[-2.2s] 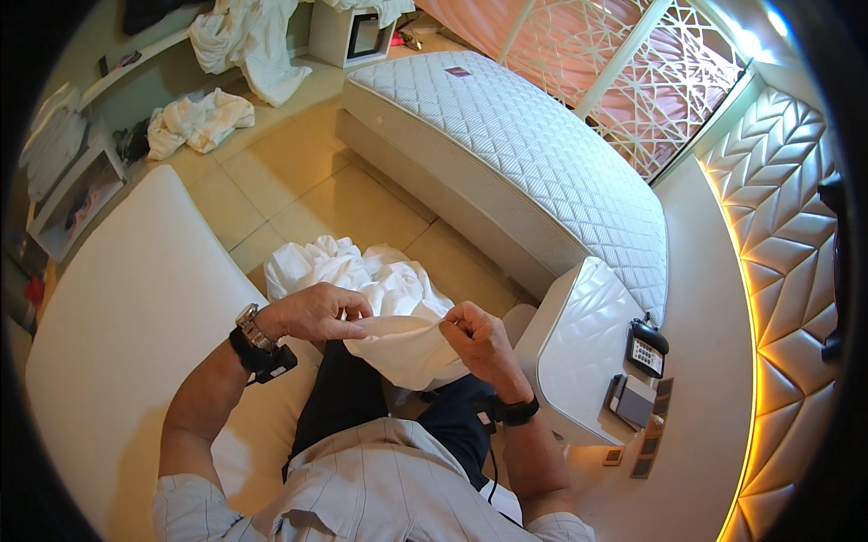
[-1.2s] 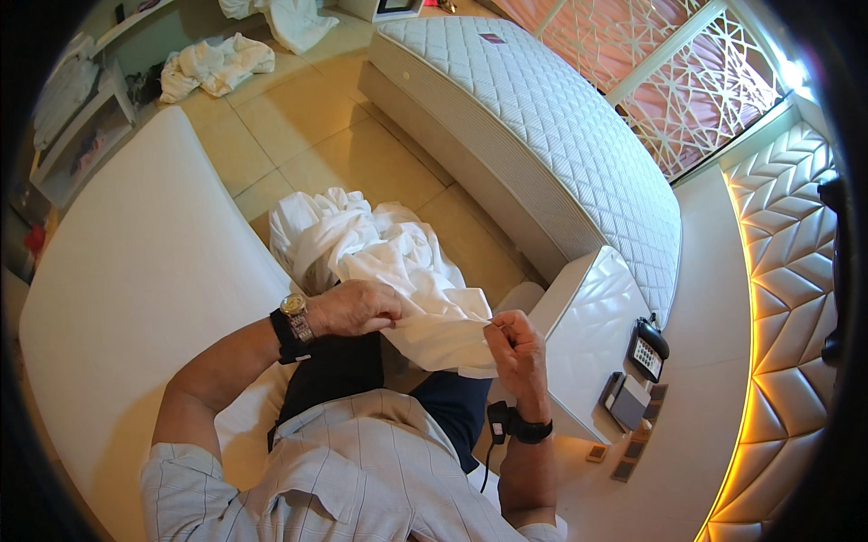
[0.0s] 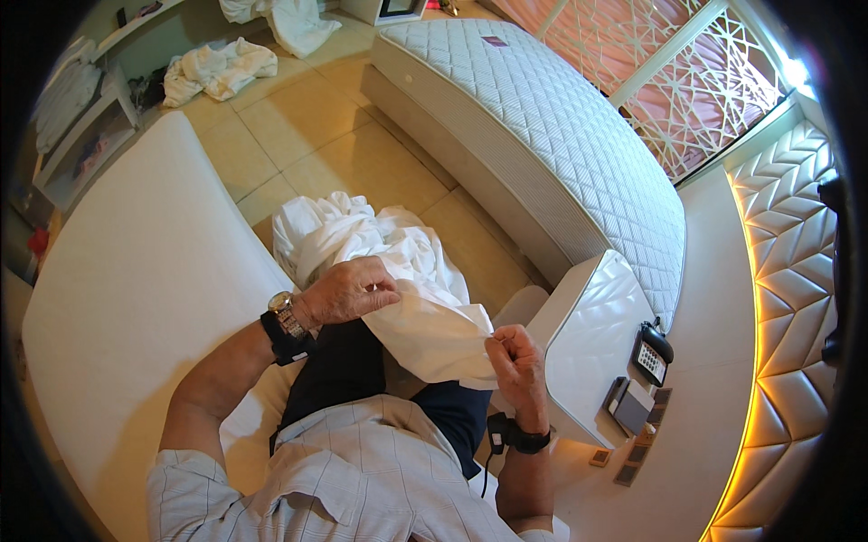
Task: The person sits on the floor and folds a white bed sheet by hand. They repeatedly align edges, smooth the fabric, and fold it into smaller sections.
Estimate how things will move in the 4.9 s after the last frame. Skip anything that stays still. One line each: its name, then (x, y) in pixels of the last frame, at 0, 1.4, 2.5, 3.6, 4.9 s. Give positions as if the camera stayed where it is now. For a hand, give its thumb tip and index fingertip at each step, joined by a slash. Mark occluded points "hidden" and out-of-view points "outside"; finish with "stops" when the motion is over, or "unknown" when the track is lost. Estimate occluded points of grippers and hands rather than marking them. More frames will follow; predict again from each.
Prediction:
white bed sheet: (404, 285) (406, 293) (431, 309) (428, 290) (420, 289)
left hand: (392, 299)/(388, 293) (415, 246)/(410, 245) (394, 251)/(390, 254) (273, 154)/(281, 157) (393, 282)/(390, 283)
right hand: (488, 341)/(492, 342) (482, 323)/(483, 328) (558, 357)/(558, 365) (575, 320)/(576, 315) (451, 333)/(456, 324)

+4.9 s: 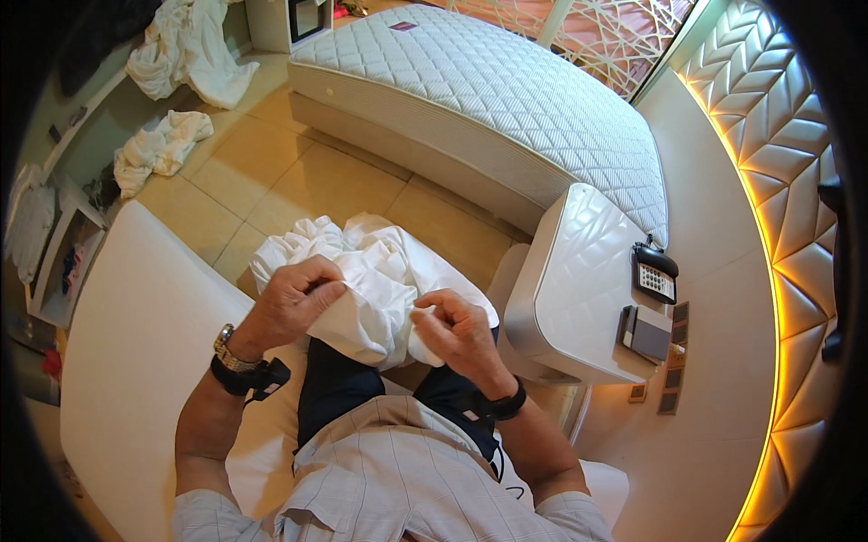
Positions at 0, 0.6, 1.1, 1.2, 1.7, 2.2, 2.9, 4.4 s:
white bed sheet: (369, 287) (347, 285) (357, 297) (361, 299) (362, 301) (349, 299) (357, 306) (359, 288)
left hand: (338, 289)/(337, 291) (402, 354)/(398, 345) (385, 349)/(378, 344) (359, 330)/(356, 324) (324, 304)/(324, 300) (267, 264)/(262, 260) (315, 311)/(312, 303) (400, 329)/(397, 327)
right hand: (415, 319)/(418, 309) (443, 353)/(441, 352) (469, 370)/(468, 373) (472, 368)/(469, 371) (477, 366)/(473, 367) (487, 343)/(485, 346) (485, 351)/(482, 355) (467, 378)/(465, 381)

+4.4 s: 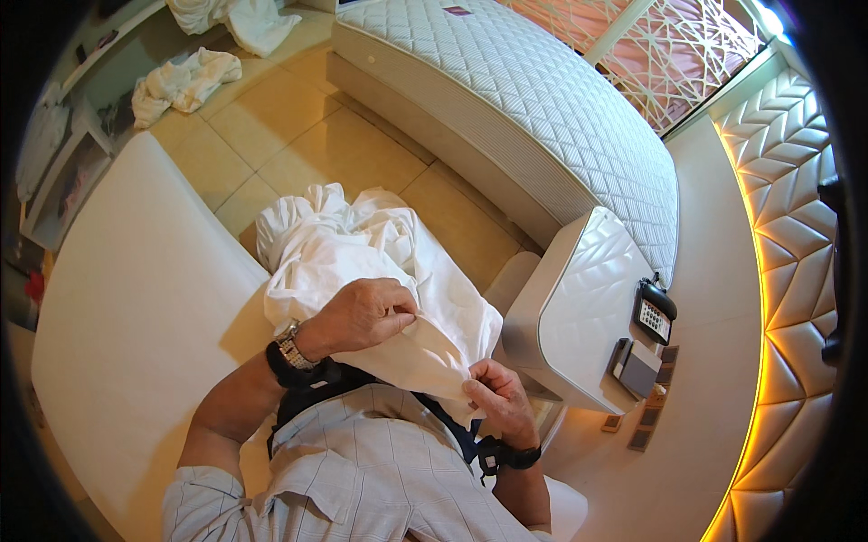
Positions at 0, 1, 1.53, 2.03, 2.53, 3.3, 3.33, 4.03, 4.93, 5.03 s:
white bed sheet: (373, 268) (364, 286) (345, 291) (359, 276) (358, 276) (334, 275) (334, 275) (342, 282) (350, 282) (351, 281)
left hand: (409, 320)/(406, 317) (242, 272)/(245, 268) (187, 328)/(188, 326) (401, 323)/(399, 319) (451, 315)/(442, 318) (444, 297)/(437, 294) (436, 293)/(431, 290) (420, 332)/(415, 327) (430, 334)/(420, 324) (432, 330)/(423, 318)
right hand: (466, 382)/(463, 385) (492, 335)/(485, 339) (643, 296)/(631, 288) (634, 277)/(615, 273) (581, 265)/(570, 256) (534, 309)/(523, 305) (538, 306)/(527, 303) (558, 286)/(544, 288) (568, 269)/(552, 272) (568, 265)/(551, 268)

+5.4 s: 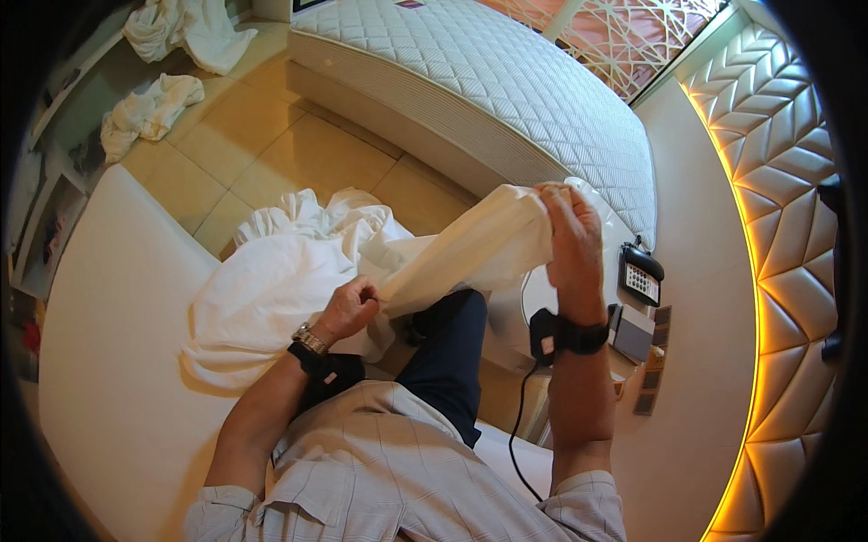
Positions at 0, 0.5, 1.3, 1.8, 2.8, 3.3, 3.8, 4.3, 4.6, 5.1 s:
white bed sheet: (336, 268) (332, 268) (321, 273) (326, 271) (350, 276) (347, 273) (334, 274) (321, 277) (322, 275) (336, 272)
left hand: (375, 298)/(373, 296) (401, 295)/(401, 294) (412, 313)/(413, 313) (405, 315)/(405, 313) (395, 317)/(395, 317) (396, 319)/(397, 319) (404, 336)/(404, 336) (398, 327)/(399, 313) (390, 298)/(389, 278) (397, 309)/(393, 304)
right hand: (549, 191)/(535, 192) (633, 237)/(623, 236) (437, 329)/(432, 295) (445, 319)/(438, 319) (464, 380)/(473, 374) (494, 344)/(488, 338) (419, 347)/(420, 327) (452, 310)/(450, 301) (491, 277)/(489, 272) (542, 236)/(539, 227)

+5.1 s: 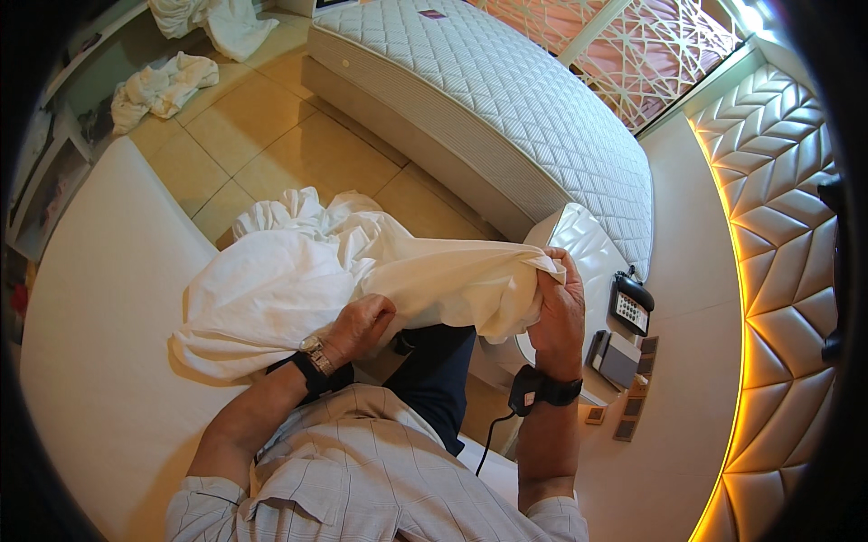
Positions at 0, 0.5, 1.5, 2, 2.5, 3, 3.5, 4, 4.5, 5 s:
white bed sheet: (336, 275) (338, 276) (344, 274) (355, 273) (338, 255) (331, 248) (345, 258) (344, 256) (336, 272) (342, 260)
left hand: (391, 317)/(388, 312) (407, 325)/(403, 316) (376, 301)/(371, 303) (414, 352)/(406, 346) (392, 288)/(377, 281) (383, 270)/(371, 259) (369, 293)/(368, 285) (380, 311)/(377, 288) (376, 325)/(373, 317) (365, 302)/(366, 298)
right hand: (543, 261)/(541, 252) (546, 259)/(543, 250) (574, 237)/(567, 233) (554, 182)/(543, 174) (455, 62)/(440, 58) (430, 65)/(417, 61) (479, 100)/(476, 89) (583, 244)/(581, 229) (577, 285)/(572, 285) (576, 295)/(576, 293)

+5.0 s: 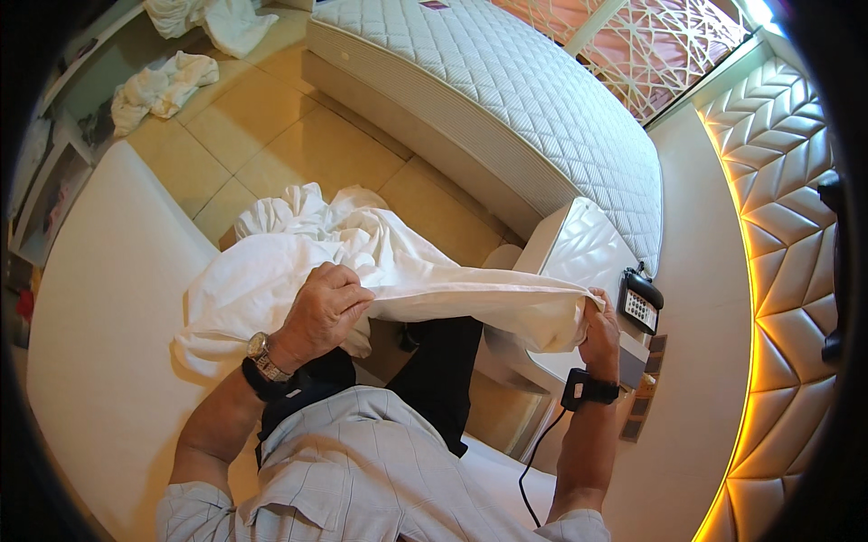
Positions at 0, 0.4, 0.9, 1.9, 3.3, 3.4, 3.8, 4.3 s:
white bed sheet: (342, 260) (337, 264) (330, 271) (334, 274) (310, 279) (308, 281) stops
left hand: (365, 304)/(366, 300) (361, 309)/(357, 307) (365, 320)/(357, 316) (373, 333)/(363, 329) (389, 337)/(390, 341) (389, 347)/(388, 348) (382, 366)/(380, 363) (393, 306)/(393, 296)
right hand: (584, 295)/(584, 292) (583, 297)/(582, 295) (576, 299)/(576, 296) (580, 306)/(578, 302) (412, 346)/(411, 331) (403, 348)/(399, 329) (397, 371)/(392, 357) (470, 314)/(465, 305)

